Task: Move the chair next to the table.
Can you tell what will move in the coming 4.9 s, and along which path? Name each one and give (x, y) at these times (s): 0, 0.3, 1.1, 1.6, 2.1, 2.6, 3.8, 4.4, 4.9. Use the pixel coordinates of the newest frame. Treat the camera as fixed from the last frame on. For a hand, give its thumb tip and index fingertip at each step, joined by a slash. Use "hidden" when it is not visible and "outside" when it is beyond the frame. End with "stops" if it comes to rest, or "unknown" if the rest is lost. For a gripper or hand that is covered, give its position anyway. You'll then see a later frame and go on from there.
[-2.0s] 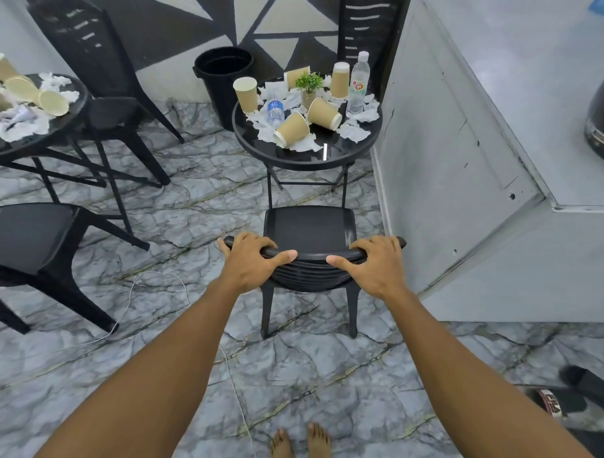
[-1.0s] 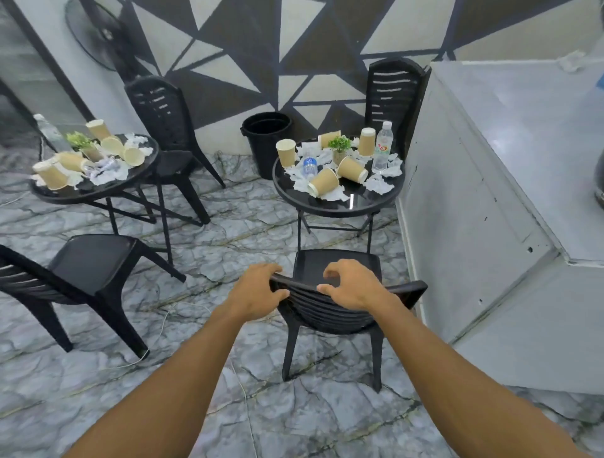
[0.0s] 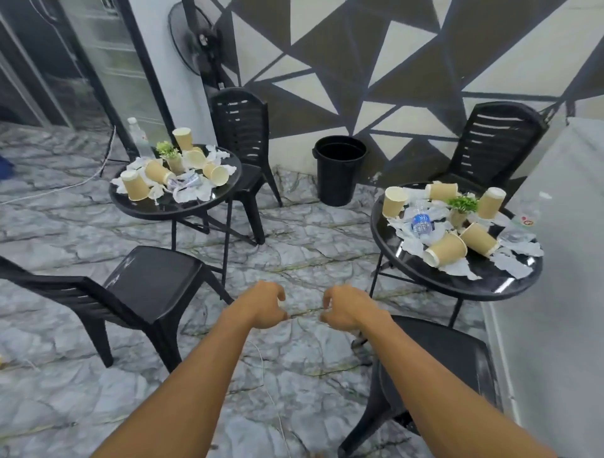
black plastic chair: (491, 156) (491, 156) (491, 156) (491, 156) (491, 156) (491, 156) (482, 155) (462, 154) (448, 170)
left hand: (288, 313)/(283, 295) (285, 257)/(281, 248) (299, 167)/(300, 164) (340, 135)/(341, 133) (379, 111)/(382, 110) (417, 97)/(420, 97) (499, 94)/(509, 96) (499, 88)/(516, 99) (469, 104)/(488, 109)
right hand: (321, 314)/(328, 306) (318, 257)/(327, 255) (313, 164)/(321, 166) (354, 138)/(359, 141) (388, 113)/(393, 116) (425, 99)/(429, 103) (490, 98)/(510, 104) (487, 94)/(505, 97) (465, 109)/(467, 112)

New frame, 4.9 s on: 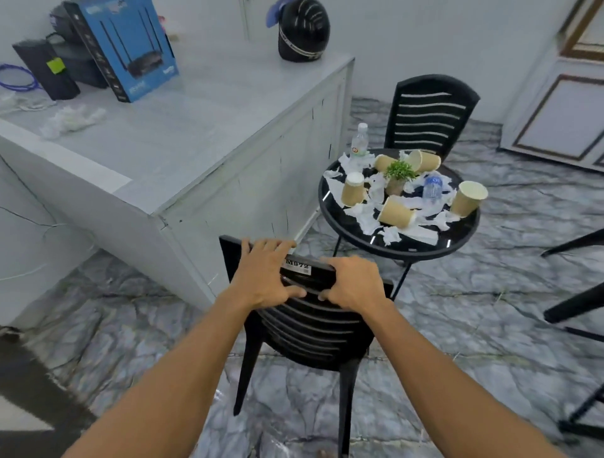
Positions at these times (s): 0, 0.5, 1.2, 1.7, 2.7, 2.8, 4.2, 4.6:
black plastic chair: (307, 321) (313, 322) (319, 314) (317, 305) (339, 303) (344, 302) (346, 318) (345, 318)
left hand: (309, 289)/(295, 245) (304, 285)/(301, 260) (295, 262)/(295, 234) (294, 245)/(294, 221) (329, 237)/(337, 213) (336, 238)/(343, 214) (321, 321)/(309, 315) (321, 316)/(311, 308)
right hand: (315, 294)/(326, 273) (343, 295)/(355, 275) (334, 273)/(358, 255) (331, 256)/(355, 244) (374, 265)/(402, 244) (381, 266)/(410, 244) (347, 335)/(369, 345) (344, 331)/(370, 338)

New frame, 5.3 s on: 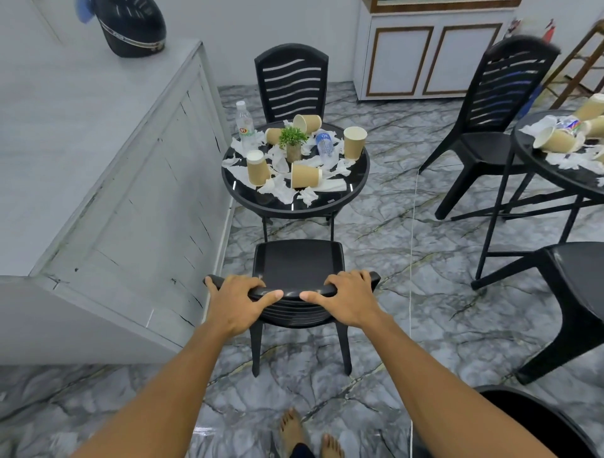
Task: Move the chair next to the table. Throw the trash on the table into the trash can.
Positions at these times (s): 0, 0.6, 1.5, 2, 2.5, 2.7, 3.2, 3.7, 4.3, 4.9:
water bottle with blue label: (324, 144) (324, 144) (324, 144) (324, 144) (324, 144) (324, 144) (324, 143) (310, 128) (398, 233) outside
brown paper cup: (354, 143) (354, 143) (354, 143) (354, 143) (354, 143) (353, 141) (346, 142) (325, 114) (374, 213) (537, 368)
left hand: (279, 284)/(263, 299) (290, 257)/(278, 255) (366, 186)/(358, 179) (372, 153)/(358, 143) (354, 133)/(342, 127) (346, 134)/(332, 128) (337, 134)/(323, 133) (331, 116)/(311, 118) (417, 199)/(422, 222) (599, 339)/outside
right hand: (303, 291)/(326, 293) (313, 261)/(326, 260) (397, 185)/(394, 180) (390, 153)/(383, 145) (369, 138)/(366, 118) (361, 141)/(356, 117) (352, 133)/(343, 121) (334, 104)/(330, 86) (405, 196)/(372, 187) (576, 346)/(549, 366)

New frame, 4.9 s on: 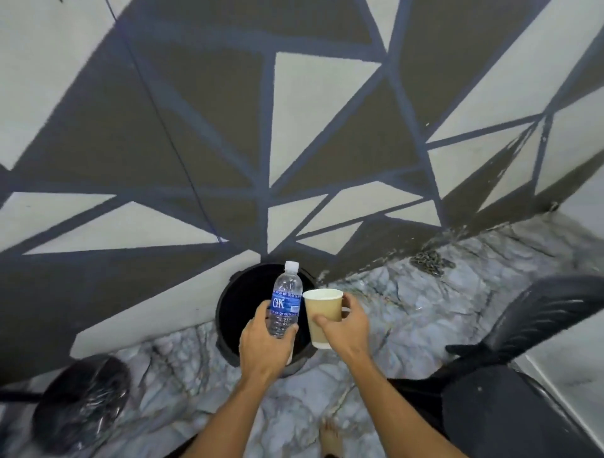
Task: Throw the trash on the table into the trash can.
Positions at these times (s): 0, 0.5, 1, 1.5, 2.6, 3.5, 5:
water bottle with blue label: (285, 302) (257, 284) (243, 298) hidden hidden hidden hidden
brown paper cup: (323, 314) (293, 297) (279, 313) hidden hidden hidden hidden
brown paper cup: outside outside outside outside outside outside (364, 278)
brown paper cup: outside outside outside outside outside outside (317, 267)
left hand: (297, 326)/(274, 302) (270, 294)/(247, 279) (244, 299)/(232, 289) (308, 294)/(307, 278) outside outside (325, 284)/(303, 261)
right hand: (315, 317)/(336, 296) (283, 283)/(298, 268) (272, 280)/(292, 271) (339, 305)/(351, 296) outside outside (350, 277)/(372, 271)

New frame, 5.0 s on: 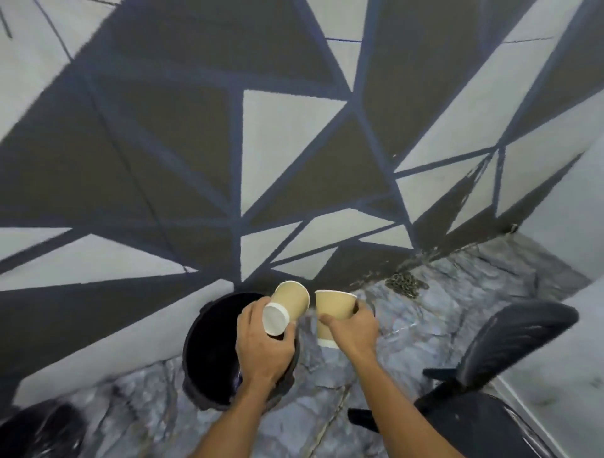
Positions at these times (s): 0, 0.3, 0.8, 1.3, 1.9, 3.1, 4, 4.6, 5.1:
brown paper cup: (334, 314) (283, 322) (270, 345) (276, 368) stops
brown paper cup: (286, 306) (235, 320) (243, 348) (251, 366) stops
left hand: (294, 323)/(271, 300) (237, 322)/(213, 304) (238, 330)/(225, 323) (242, 303)/(240, 294) (388, 374)/(400, 353) outside outside outside outside
right hand: (320, 314)/(342, 306) (261, 311)/(281, 298) (256, 306)/(275, 295) (270, 299)/(278, 292) (435, 421)/(448, 412) outside outside unknown

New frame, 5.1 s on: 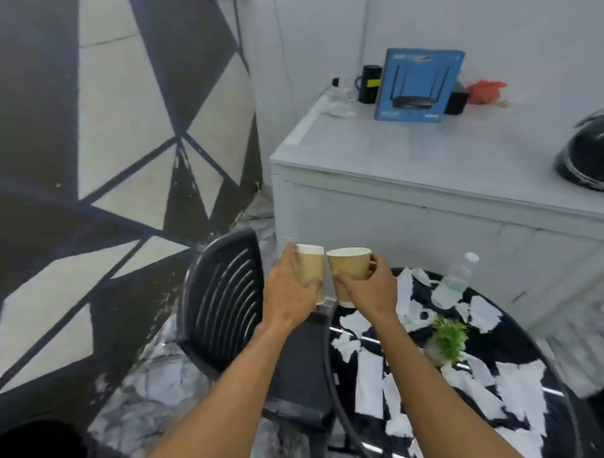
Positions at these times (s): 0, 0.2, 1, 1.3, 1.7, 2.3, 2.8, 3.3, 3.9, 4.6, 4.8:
brown paper cup: (310, 267) (177, 297) outside outside outside outside outside hidden hidden hidden hidden
brown paper cup: (349, 271) (219, 288) outside outside outside outside hidden hidden hidden hidden hidden
left hand: (319, 279)/(295, 242) (195, 303)/(163, 272) outside outside outside outside outside (189, 364)/(191, 330) (344, 351)/(351, 319) (447, 297)/(447, 273) (467, 282)/(463, 258)
right hand: (335, 272)/(362, 254) (212, 293)/(234, 269) outside outside outside outside outside/(22, 355) (218, 380)/(240, 354) (375, 373)/(396, 359) (474, 312)/(488, 304) (487, 297)/(499, 290)

